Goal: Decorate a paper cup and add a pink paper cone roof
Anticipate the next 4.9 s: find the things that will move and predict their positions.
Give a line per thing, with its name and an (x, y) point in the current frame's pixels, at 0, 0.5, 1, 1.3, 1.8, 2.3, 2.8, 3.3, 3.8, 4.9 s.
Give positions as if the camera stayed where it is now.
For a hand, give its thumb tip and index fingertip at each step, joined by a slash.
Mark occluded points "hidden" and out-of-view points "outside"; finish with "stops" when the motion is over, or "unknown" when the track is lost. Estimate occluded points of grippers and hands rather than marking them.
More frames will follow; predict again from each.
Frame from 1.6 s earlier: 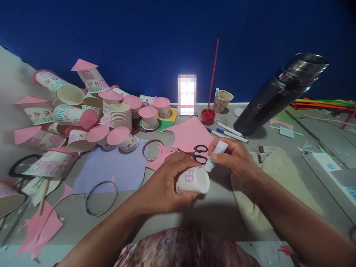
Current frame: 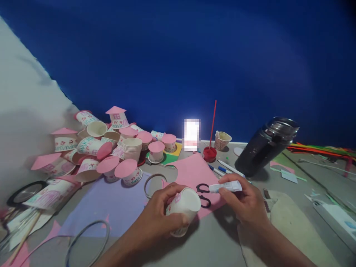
decorated white paper cup: (184, 208) (169, 177) (190, 162) (189, 167) (189, 173) stops
white glue tube: (225, 187) (230, 177) (227, 178) (229, 177) (228, 177) (228, 175) (211, 161) (204, 160) (203, 158) (210, 157)
pink paper cone roof: hidden (190, 184) (190, 184) (190, 184) (190, 184) (176, 156) (191, 166) (189, 164) (189, 162) (191, 161)
left hand: (189, 223)/(195, 199) (174, 185)/(168, 167) (195, 169)/(188, 153) (193, 175)/(188, 157) (182, 189)/(188, 188) (172, 157)/(169, 158) (186, 162)/(186, 162) (186, 161)/(178, 168) (185, 159)/(177, 166) (187, 164)/(190, 155)
right hand: (220, 187)/(220, 186) (229, 168)/(226, 178) (224, 170)/(222, 177) (226, 170)/(224, 176) (224, 172)/(224, 177) (223, 169)/(221, 176) (202, 161)/(204, 169) (193, 163)/(201, 169) (193, 159)/(199, 165) (202, 154)/(203, 161)

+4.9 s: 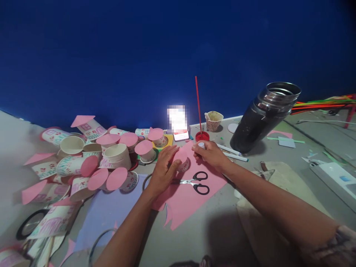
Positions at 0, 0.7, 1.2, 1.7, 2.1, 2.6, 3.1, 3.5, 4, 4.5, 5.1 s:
white glue tube: (201, 146) (198, 152) (192, 156) (192, 157) (191, 157) (191, 157) (191, 157) (191, 157) (191, 157) (191, 158) (193, 163)
right hand: (191, 146)/(194, 151) (190, 154)/(191, 157) (184, 158)/(180, 150) (183, 159)/(179, 151) (184, 160)/(179, 152) (184, 160)/(179, 152) (184, 160)/(180, 151) (184, 160)/(180, 151) (184, 160)/(180, 152) (183, 160)/(179, 152) (186, 162)/(182, 155)

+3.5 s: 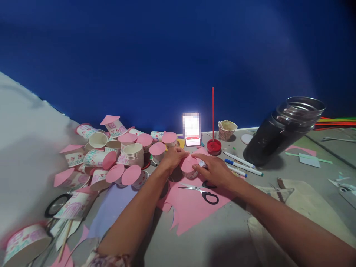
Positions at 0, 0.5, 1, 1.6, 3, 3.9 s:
white glue tube: (202, 163) (202, 163) (202, 164) (204, 169) (207, 165) (210, 162)
left hand: (193, 151)/(183, 158) (192, 152)/(184, 157) (193, 151)/(184, 158) (183, 170)/(184, 159) (187, 168)/(185, 153) (187, 166)/(185, 159)

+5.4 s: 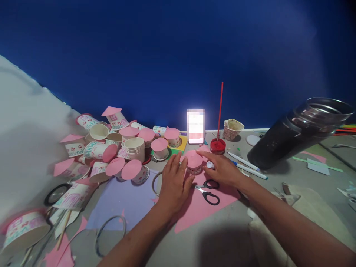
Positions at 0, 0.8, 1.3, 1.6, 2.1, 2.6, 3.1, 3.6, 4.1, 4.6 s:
decorated white paper cup: (195, 169) (195, 169) (195, 169) (195, 169) (195, 169) (195, 169) (195, 169) (198, 173) (185, 201) (179, 210)
white glue tube: (210, 165) (210, 166) (206, 165) (208, 162) (209, 167) (205, 178) (210, 169) (216, 157) (217, 162) (211, 159)
pink paper cone roof: (193, 159) (194, 159) (193, 159) (192, 159) (192, 159) (192, 161) (191, 160) (185, 157) (170, 163) (171, 167)
left hand: (190, 175)/(189, 158) (196, 186)/(194, 163) (197, 179)/(184, 152) (198, 172)/(188, 148) (192, 170)/(186, 149) (199, 184)/(186, 159) (196, 181)/(177, 155) (192, 165)/(175, 143) (172, 169)/(173, 150) (170, 172)/(172, 153)
right hand: (204, 167)/(195, 151) (207, 168)/(197, 150) (204, 168)/(193, 150) (204, 166)/(193, 148) (206, 169)/(196, 151) (206, 179)/(200, 156) (207, 170)/(204, 150) (210, 158)/(205, 148) (209, 152)/(209, 163) (209, 152)/(208, 158)

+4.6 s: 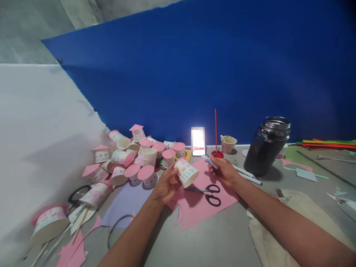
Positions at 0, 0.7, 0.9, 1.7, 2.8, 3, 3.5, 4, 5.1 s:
decorated white paper cup: (187, 174) (186, 171) (186, 170) (181, 168) (191, 175) stops
white glue tube: (210, 162) (205, 163) (206, 163) (205, 168) stops
pink paper cone roof: (179, 165) (178, 163) (178, 163) (175, 161) (184, 170) (185, 170) (184, 173) stops
right hand: (208, 154)/(208, 162) (202, 169)/(204, 170) (203, 170)/(206, 171) (205, 175)/(207, 176) (200, 181)/(196, 182) (200, 179)/(196, 182) (201, 178)/(195, 181) (201, 179)/(195, 183) (197, 185)/(194, 185)

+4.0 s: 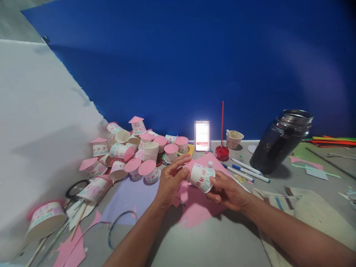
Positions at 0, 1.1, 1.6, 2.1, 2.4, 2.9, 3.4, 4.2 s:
decorated white paper cup: (202, 178) (201, 176) (199, 176) (200, 178) (200, 176) (200, 175) (202, 175) (210, 175)
pink paper cone roof: (189, 171) (188, 171) (186, 171) (187, 174) (188, 171) (187, 170) (189, 169) (195, 166)
left hand: (189, 167)/(191, 160) (185, 164)/(190, 159) (184, 161)/(191, 159) (186, 164)/(191, 162) (187, 164)/(192, 161) (186, 163)/(191, 159) (187, 165)/(191, 159) (201, 180)/(196, 158)
right hand: (210, 178)/(201, 181) (205, 184)/(200, 183) (196, 195)/(191, 182) (197, 197)/(192, 185) (196, 195)/(194, 185) (200, 192)/(196, 183) (206, 185)/(199, 180) (222, 167)/(206, 175)

